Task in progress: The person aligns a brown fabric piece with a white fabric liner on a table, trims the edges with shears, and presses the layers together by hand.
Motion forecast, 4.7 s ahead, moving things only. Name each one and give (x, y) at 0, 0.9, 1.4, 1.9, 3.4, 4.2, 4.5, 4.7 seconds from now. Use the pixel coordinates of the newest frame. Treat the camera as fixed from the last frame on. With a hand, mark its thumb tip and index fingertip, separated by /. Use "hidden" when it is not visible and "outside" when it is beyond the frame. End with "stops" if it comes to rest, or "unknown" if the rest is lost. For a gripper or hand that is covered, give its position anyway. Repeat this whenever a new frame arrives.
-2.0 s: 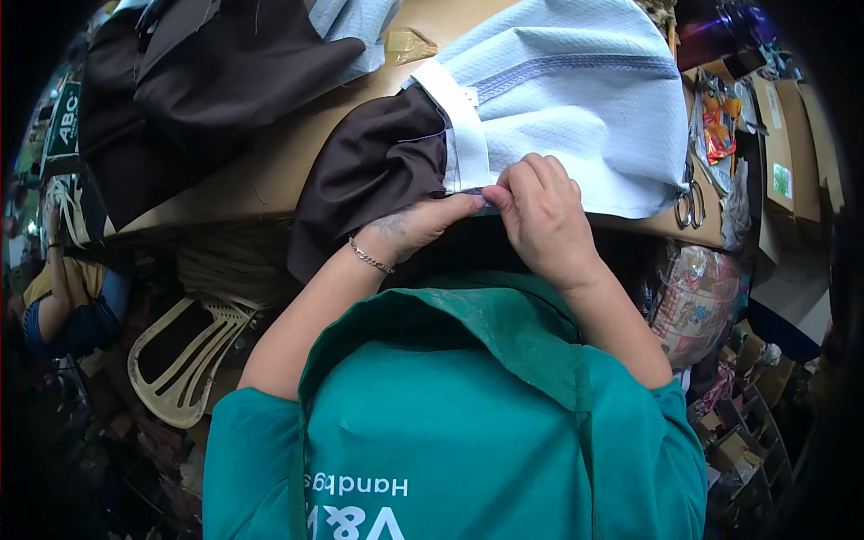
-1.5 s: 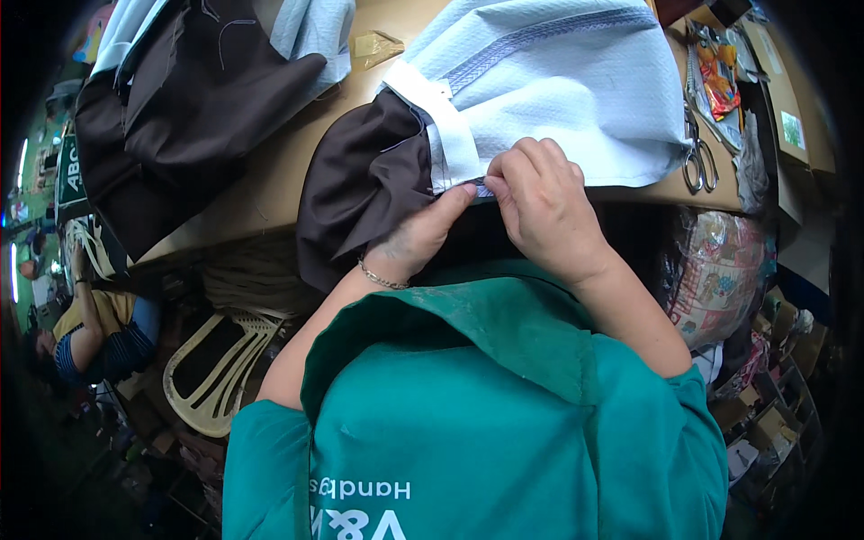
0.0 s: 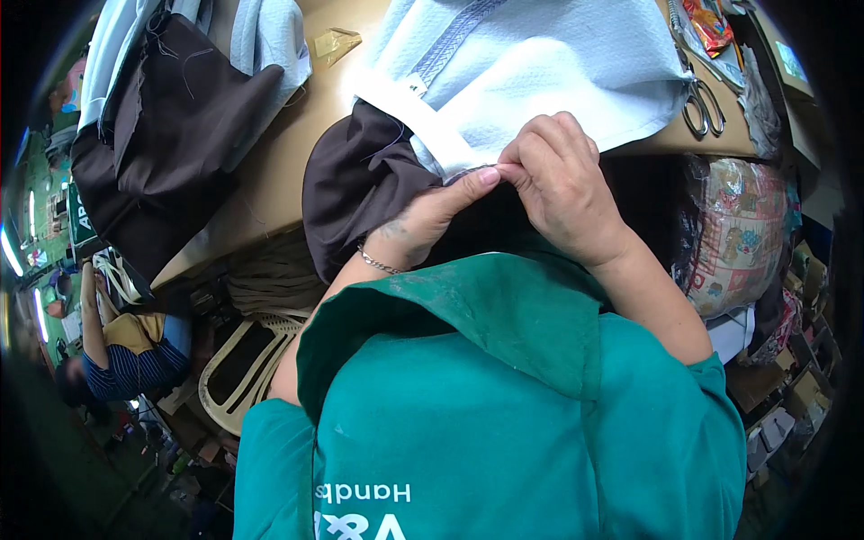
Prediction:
white fabric bag with attached brown lining: (486, 101) (483, 71) (487, 75) (484, 79) (478, 82) (476, 78) (475, 76) (449, 70)
left hand: (494, 173)/(496, 149) (480, 147)/(475, 117) (488, 149)/(489, 130) (464, 163)/(461, 133) (459, 138)/(466, 136) (494, 147)/(481, 119) (463, 147)/(426, 117) (429, 140)/(412, 116)
right hand: (504, 171)/(515, 166) (526, 126)/(535, 120) (525, 143)/(537, 137) (526, 144)/(537, 142) (522, 171)/(509, 153) (531, 152)/(519, 140) (524, 159)/(509, 140) (576, 117)/(573, 87)

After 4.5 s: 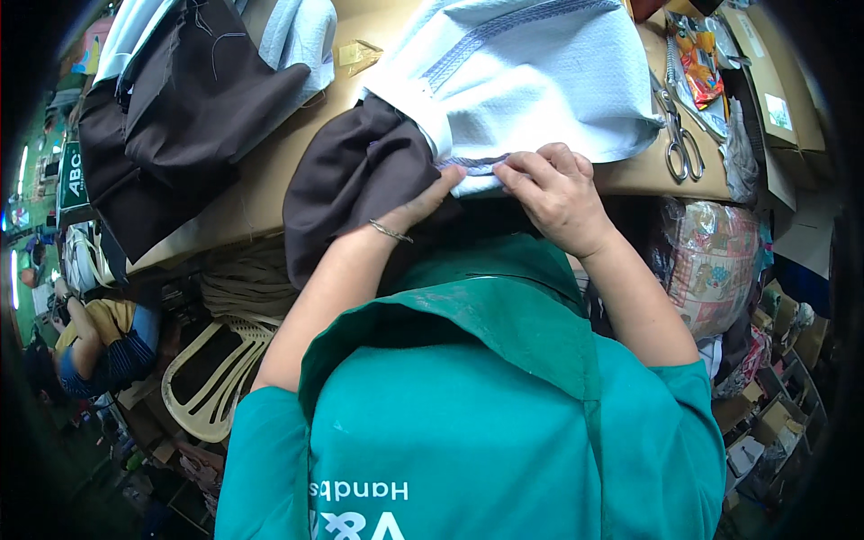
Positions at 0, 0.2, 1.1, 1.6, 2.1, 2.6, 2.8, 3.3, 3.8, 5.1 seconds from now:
white fabric bag with attached brown lining: (479, 108) (457, 99) (447, 109) (431, 119) (430, 104) (432, 105) (432, 107) (435, 105) (440, 105) (425, 111)
left hand: (460, 173)/(426, 141) (427, 163)/(410, 138) (409, 162)/(381, 125) (388, 203)/(367, 175) (419, 161)/(432, 135) (443, 185)/(429, 103) (426, 168)/(430, 102) (446, 180)/(431, 103) (445, 183)/(430, 103) (384, 241)/(382, 234)
right hand: (516, 190)/(504, 171) (568, 155)/(570, 128) (596, 74)/(612, 89) (471, 204)/(452, 184) (462, 210)/(442, 183) (466, 207)/(448, 182) (430, 199)/(422, 172) (453, 180)/(452, 152) (527, 153)/(525, 125) (480, 189)/(472, 169)

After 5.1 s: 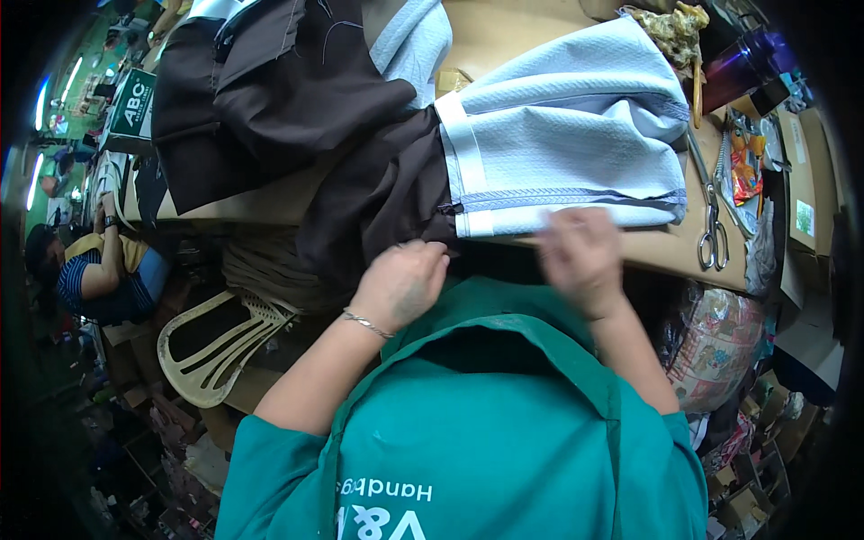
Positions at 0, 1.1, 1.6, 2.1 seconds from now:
white fabric bag with attached brown lining: (506, 155) (516, 144) (536, 172) (539, 189)
left hand: (439, 264)/(438, 256) (450, 242)/(450, 247) (458, 220)/(459, 199) (488, 212)/(480, 161)
right hand: (541, 241)/(540, 222) (453, 251)/(461, 232) (473, 309)/(459, 294) (473, 348)/(474, 341)

